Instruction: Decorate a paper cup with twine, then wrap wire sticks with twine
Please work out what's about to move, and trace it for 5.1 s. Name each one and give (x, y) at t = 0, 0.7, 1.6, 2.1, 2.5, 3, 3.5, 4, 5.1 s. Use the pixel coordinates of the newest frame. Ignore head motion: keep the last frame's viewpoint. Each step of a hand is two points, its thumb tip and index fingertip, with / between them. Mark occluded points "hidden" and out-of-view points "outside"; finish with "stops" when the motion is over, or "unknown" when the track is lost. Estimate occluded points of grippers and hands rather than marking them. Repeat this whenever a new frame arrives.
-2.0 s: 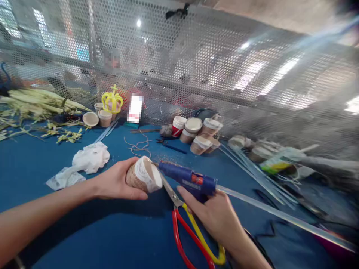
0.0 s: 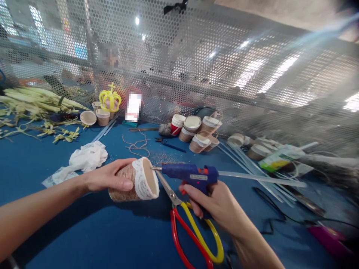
twine-wrapped paper cup with lace trim: (136, 181) (136, 177) (141, 175) (140, 174) (141, 175) (142, 179) (142, 171) (140, 163) (139, 163)
blue hot glue gun: (195, 176) (196, 178) (197, 172) (195, 171) (190, 173) (184, 178) (193, 175) (197, 173) (198, 180)
left hand: (132, 186)/(149, 169) (131, 187)/(145, 168) (131, 194)/(146, 162) (127, 195)/(147, 164) (131, 197)/(147, 161) (132, 201)/(150, 165) (132, 192)/(145, 157) (138, 182)/(143, 151) (140, 181)/(136, 151)
right hand: (182, 185)/(192, 207) (183, 190)/(191, 210) (190, 178)/(183, 189) (189, 181)/(183, 192) (189, 182)/(182, 193) (183, 184)/(179, 196) (186, 182)/(178, 194) (187, 180)/(180, 191) (182, 187)/(193, 203)

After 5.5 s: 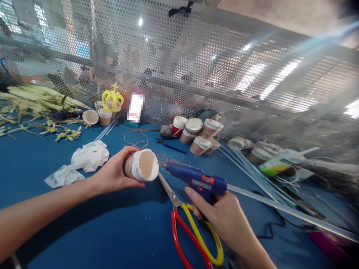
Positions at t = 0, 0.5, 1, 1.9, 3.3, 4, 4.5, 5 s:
right hand: (185, 188)/(193, 202) (184, 188)/(194, 204) (186, 185)/(187, 194) (185, 188)/(193, 204) (189, 185)/(186, 193) (185, 183)/(185, 202) (183, 184)/(189, 207) (184, 186)/(187, 206)

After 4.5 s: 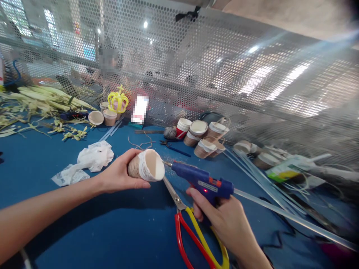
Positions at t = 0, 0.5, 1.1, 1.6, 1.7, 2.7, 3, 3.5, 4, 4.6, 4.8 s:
twine-wrapped paper cup with lace trim: (146, 166) (146, 167) (147, 166) (150, 169) (150, 170) (149, 171) (149, 173) (150, 181) (148, 179) (147, 174) (147, 172)
blue hot glue gun: (206, 184) (204, 184) (212, 182) (196, 178) (197, 179) (204, 186) (204, 185) (207, 186) (203, 189) (203, 189) (212, 186)
left hand: (149, 184)/(146, 158) (149, 186)/(147, 158) (149, 186)/(147, 160) (148, 192)/(155, 160) (148, 191)/(155, 160) (149, 191)/(151, 161) (147, 194)/(151, 165) (146, 193)/(158, 176) (146, 194)/(155, 174) (147, 194)/(149, 166) (146, 192)/(148, 164)
right hand: (189, 187)/(194, 211) (190, 189)/(193, 209) (197, 187)/(189, 194) (193, 185)/(184, 194) (193, 185)/(184, 194) (190, 194)/(192, 201) (191, 193)/(195, 203) (195, 196)/(196, 205) (192, 198)/(199, 215) (192, 201)/(205, 226) (198, 195)/(195, 205)

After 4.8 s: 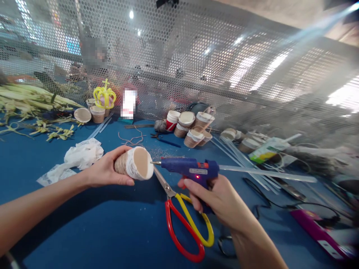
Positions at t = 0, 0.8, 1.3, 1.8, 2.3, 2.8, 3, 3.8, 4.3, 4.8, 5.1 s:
twine-wrapped paper cup with lace trim: (135, 164) (135, 162) (135, 161) (135, 161) (140, 172) (137, 170) (134, 173) (131, 180) (136, 177) (133, 182) (134, 167)
blue hot glue gun: (195, 170) (191, 171) (192, 170) (187, 174) (206, 165) (206, 167) (201, 171) (192, 174) (199, 171) (190, 171) (200, 169)
left hand: (133, 182)/(136, 156) (136, 181)/(135, 150) (136, 181)/(134, 150) (135, 179)/(134, 146) (137, 185)/(143, 157) (124, 178)/(145, 158) (124, 163)/(140, 177) (124, 156)/(128, 196) (132, 156)/(146, 172) (133, 156)/(142, 187) (129, 149)/(141, 160)
right hand: (182, 179)/(181, 189) (178, 180)/(179, 193) (177, 180)/(180, 190) (176, 183)/(186, 203) (194, 170)/(185, 176) (190, 173)/(184, 178) (185, 177)/(181, 182) (179, 183)/(183, 194) (182, 179)/(180, 187) (178, 182)/(177, 188) (183, 177)/(180, 184)

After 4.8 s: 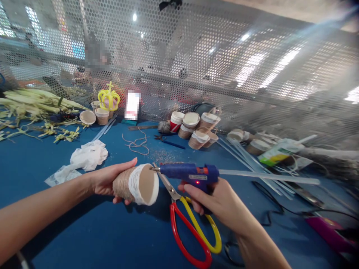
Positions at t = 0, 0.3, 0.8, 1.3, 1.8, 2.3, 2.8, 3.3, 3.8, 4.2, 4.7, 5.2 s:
twine-wrapped paper cup with lace trim: (137, 185) (138, 169) (138, 170) (149, 179) (147, 166) (141, 155) (141, 155) (141, 155) (141, 158) (144, 163) (146, 167) (146, 167)
blue hot glue gun: (195, 175) (206, 173) (207, 167) (212, 166) (216, 170) (214, 179) (209, 179) (207, 179) (205, 182) (212, 174) (208, 171) (210, 170)
left hand: (136, 159)/(146, 190) (133, 152)/(145, 163) (131, 150)/(146, 175) (141, 195)/(145, 169) (140, 179)/(142, 154) (132, 165)/(137, 152) (132, 163)/(138, 155) (134, 165)/(139, 155) (136, 168)/(139, 154) (139, 177)/(138, 152) (139, 181)/(141, 155) (140, 182)/(141, 156)
right hand: (182, 186)/(182, 192) (188, 181)/(185, 188) (192, 172)/(184, 179) (198, 171)/(191, 171) (198, 176)/(190, 179) (194, 182)/(198, 193) (189, 185)/(204, 200) (189, 185)/(199, 199) (187, 187)/(192, 196) (197, 180)/(193, 187) stops

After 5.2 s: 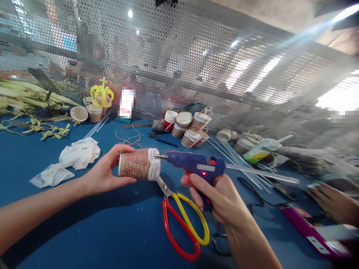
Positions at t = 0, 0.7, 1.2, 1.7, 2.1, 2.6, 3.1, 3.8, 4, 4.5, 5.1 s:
twine-wrapped paper cup with lace trim: (139, 164) (139, 166) (140, 168) (138, 164) (131, 171) (131, 169) (135, 167) (131, 168) (131, 167) (131, 168) (131, 165)
blue hot glue gun: (201, 166) (200, 167) (201, 163) (200, 163) (183, 166) (180, 168) (195, 168) (191, 170) (191, 172) (191, 171) (187, 165)
left hand: (133, 178)/(134, 153) (132, 180)/(134, 154) (133, 177)/(137, 154) (122, 154)/(140, 167) (126, 157)/(135, 175) (126, 157)/(133, 176) (123, 149)/(138, 169) (125, 150)/(133, 173) (125, 149)/(134, 171) (125, 150)/(134, 169) (122, 153)/(134, 164)
right hand: (188, 173)/(183, 182) (187, 173)/(182, 184) (189, 168)/(183, 178) (190, 170)/(182, 173) (180, 175)/(172, 186) (174, 175)/(168, 187) (180, 174)/(174, 183) (178, 179)/(182, 190) (178, 184)/(191, 200) (178, 183)/(185, 198) (181, 173)/(178, 188)

